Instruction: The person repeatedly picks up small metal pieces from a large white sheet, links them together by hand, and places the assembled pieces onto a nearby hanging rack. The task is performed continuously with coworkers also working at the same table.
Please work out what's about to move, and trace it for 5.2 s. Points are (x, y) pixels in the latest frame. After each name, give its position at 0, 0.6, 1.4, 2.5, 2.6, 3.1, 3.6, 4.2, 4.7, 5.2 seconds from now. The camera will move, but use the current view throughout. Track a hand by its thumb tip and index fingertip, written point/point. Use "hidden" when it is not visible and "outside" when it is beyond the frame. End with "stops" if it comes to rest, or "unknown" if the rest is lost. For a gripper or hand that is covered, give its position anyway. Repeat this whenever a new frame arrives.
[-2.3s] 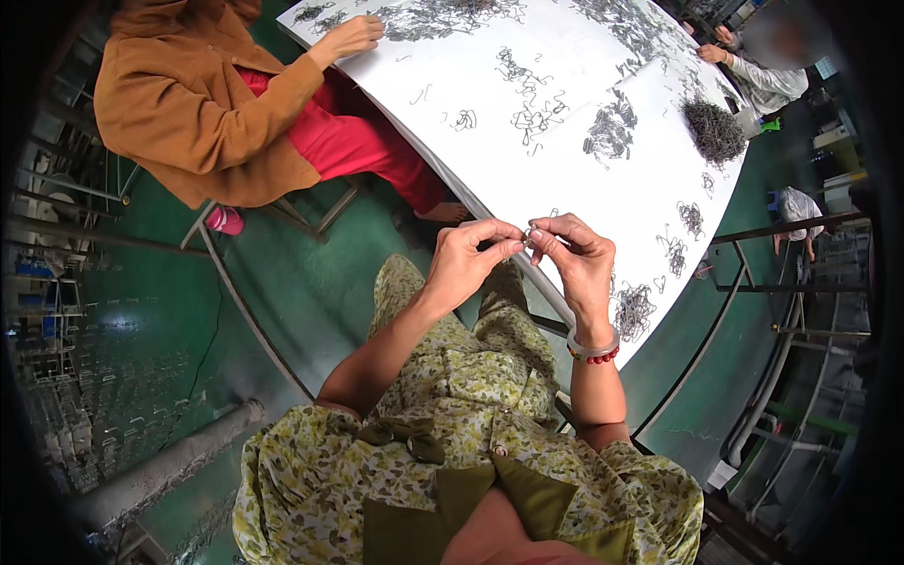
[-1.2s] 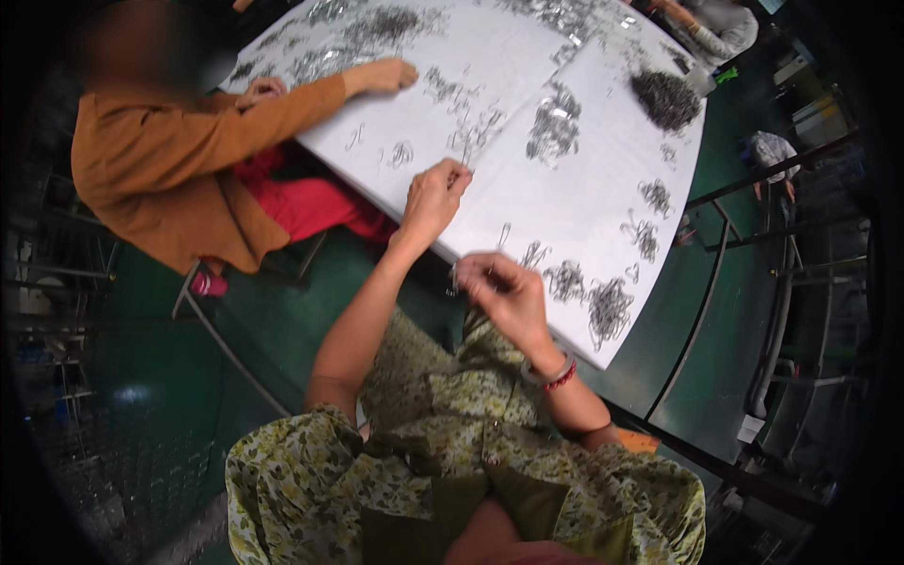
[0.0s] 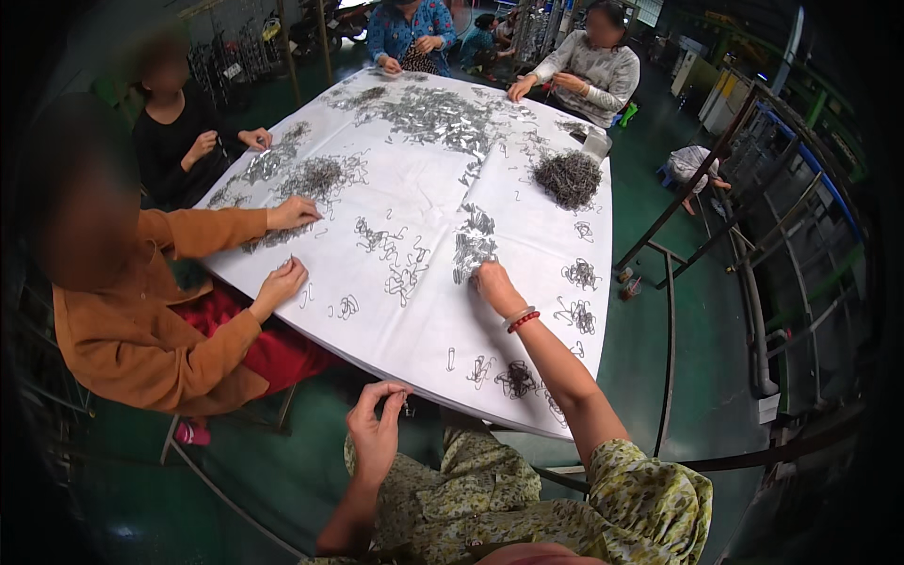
linked chain of metal hooks and clips: (407, 404) (413, 379) (418, 412) (413, 407) (412, 408) (417, 386) (405, 403) (410, 356) (421, 362) (415, 407)
flat silver metal clip: (476, 268) (428, 369) hidden hidden hidden hidden hidden hidden hidden hidden
wire S-hook: hidden hidden hidden (404, 331) (399, 345) (411, 364) hidden hidden hidden hidden
flat silver metal clip: hidden hidden hidden hidden hidden hidden hidden (461, 278) (422, 358) hidden
left hand: (397, 390)/(398, 388) (408, 386)/(406, 378) (398, 337)/(403, 338) (406, 341)/(410, 336) (402, 358)/(406, 350) (410, 371)/(410, 362) (404, 372)/(405, 366) (407, 361)/(406, 352) (418, 368)/(415, 359) (398, 379)/(394, 361)
right hand: (477, 277)/(477, 277) (430, 372)/(427, 360) (430, 399)/(429, 388) (426, 388)/(422, 376) (425, 384)/(421, 371) (428, 374)/(426, 360) (457, 325)/(454, 311) (465, 286)/(461, 273) (428, 362)/(425, 354) (429, 388)/(423, 377)

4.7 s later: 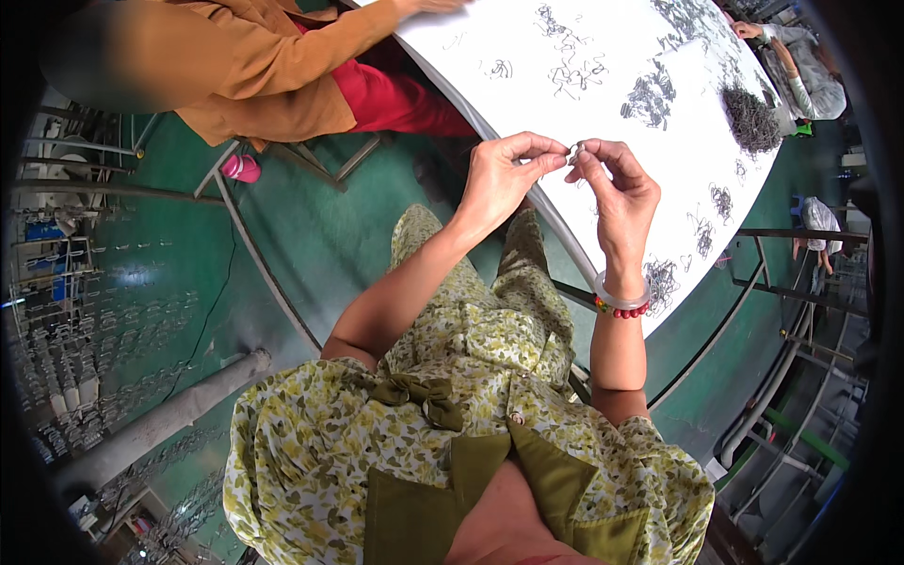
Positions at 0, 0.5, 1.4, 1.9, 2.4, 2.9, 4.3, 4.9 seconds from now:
linked chain of metal hooks and clips: (568, 155) (539, 199) (527, 195) (533, 176) (454, 191) (135, 415) outside hidden
wire S-hook: hidden hidden (560, 92) (559, 133) hidden hidden hidden hidden
left hand: (559, 160)/(559, 151) (526, 162)/(531, 142) (558, 98)/(558, 95) (554, 143)/(553, 131) (434, 32)/(432, 8) unknown
right hand: (580, 159)/(580, 149) (565, 187)/(566, 171) (570, 164)/(571, 142) (563, 146)/(567, 126) (579, 91)/(583, 64) (460, 115)/(450, 114) (457, 113)/(448, 110) (456, 110)/(449, 107)

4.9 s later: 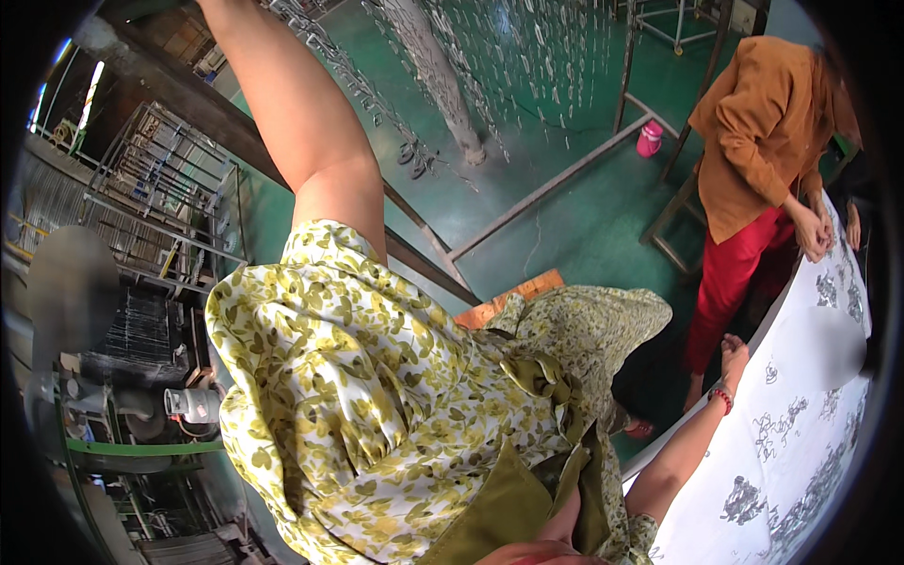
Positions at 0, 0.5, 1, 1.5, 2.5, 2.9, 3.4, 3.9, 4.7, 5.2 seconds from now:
right hand: (724, 343)/(726, 337) (699, 330)/(708, 309) (540, 545)/(530, 558) (543, 535)/(539, 538) (496, 512)/(486, 517) (430, 466)/(428, 480) (424, 478)/(427, 478) outside outside outside

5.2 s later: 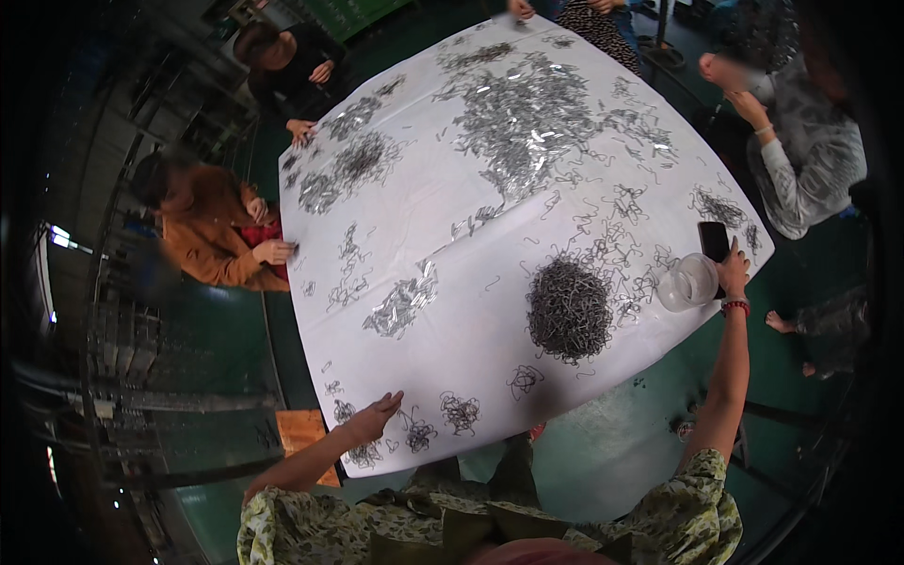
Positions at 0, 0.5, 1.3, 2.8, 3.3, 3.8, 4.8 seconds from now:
black smartphone: (715, 243) (712, 241) (714, 248) (433, 372) (290, 373) (294, 380) (405, 483)
left hand: (373, 427)/(400, 402) (374, 426)/(397, 401) (376, 419)/(394, 396) (417, 397)/(426, 380) (287, 341)/(313, 340) (284, 340)/(308, 343) (324, 325)/(318, 325)
right hand: (707, 262)/(734, 235) (703, 260)/(732, 232) (699, 276)/(734, 243) (469, 384)/(496, 355) (325, 393)/(326, 354) (343, 396)/(342, 390) (410, 520)/(430, 510)

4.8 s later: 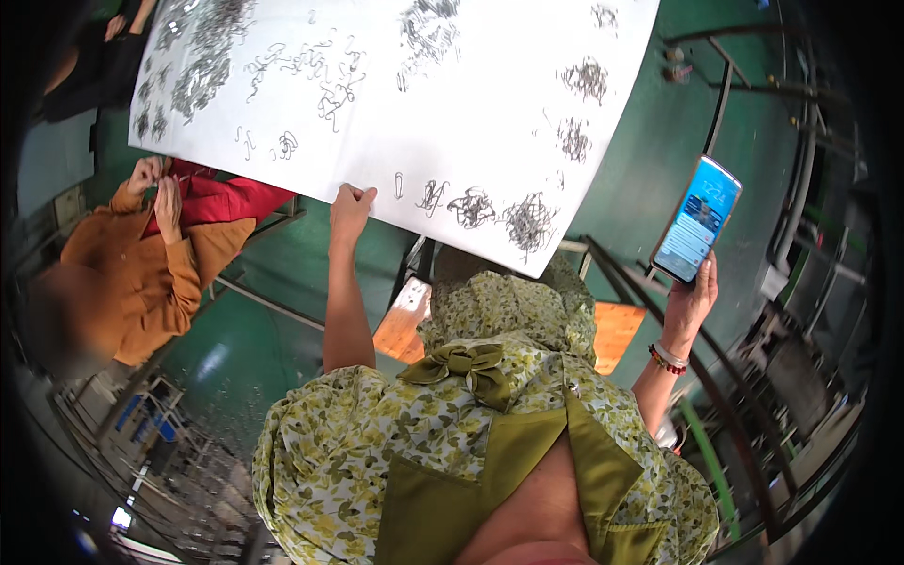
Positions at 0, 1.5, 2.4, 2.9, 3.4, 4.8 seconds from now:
black smartphone: (696, 220) (692, 233) (603, 206) (612, 255) (590, 330) (613, 341)
left hand: (371, 188)/(360, 199) (402, 143)/(390, 138) (424, 153)/(417, 151) (372, 190)/(377, 191) (326, 215)/(331, 221) (378, 263)/(376, 263)
right hand: (707, 263)/(700, 241) (692, 269)/(689, 247) (620, 240)/(612, 220) (608, 282)/(607, 261) (587, 333)/(586, 329) (628, 356)/(629, 356)

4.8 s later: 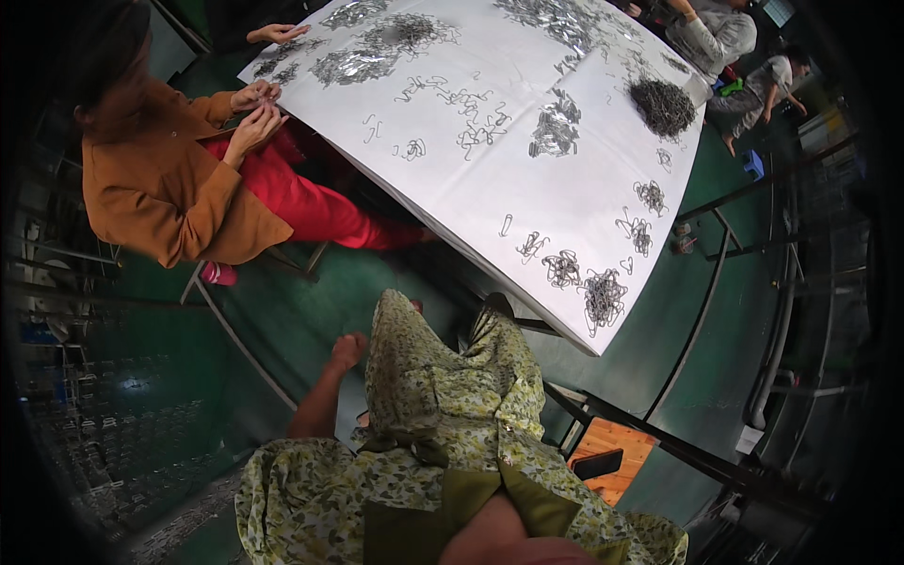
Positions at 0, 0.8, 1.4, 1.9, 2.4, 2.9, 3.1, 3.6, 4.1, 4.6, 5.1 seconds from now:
wire S-hook: hidden (473, 136) (460, 207) (416, 222) (461, 221) (498, 242) (500, 242) (466, 239) hidden hidden hidden
flat silver metal clip: hidden hidden hidden hidden (581, 160) (501, 248) (506, 245) hidden hidden hidden hidden
small bunch of silver metal clips: hidden hidden hidden hidden hidden hidden hidden (578, 54) (583, 64) (559, 114) (572, 162)
left hand: (363, 332)/(359, 335) (478, 146)/(471, 141) (459, 207)/(460, 207) (412, 220)/(413, 218) (455, 217)/(456, 218) (498, 243)/(494, 238) (496, 243)/(492, 239) (452, 243)/(453, 237) (445, 311)/(450, 306) (436, 325)/(440, 316) (427, 323)/(433, 319)
right hand: (613, 486)/(611, 490) (642, 425)/(652, 408) outside (591, 172)/(585, 170) (584, 163)/(581, 159) (503, 254)/(504, 239) (506, 256)/(508, 242) (577, 157)/(588, 131) (568, 68)/(585, 63) (561, 118)/(556, 113) (561, 87)/(559, 83)

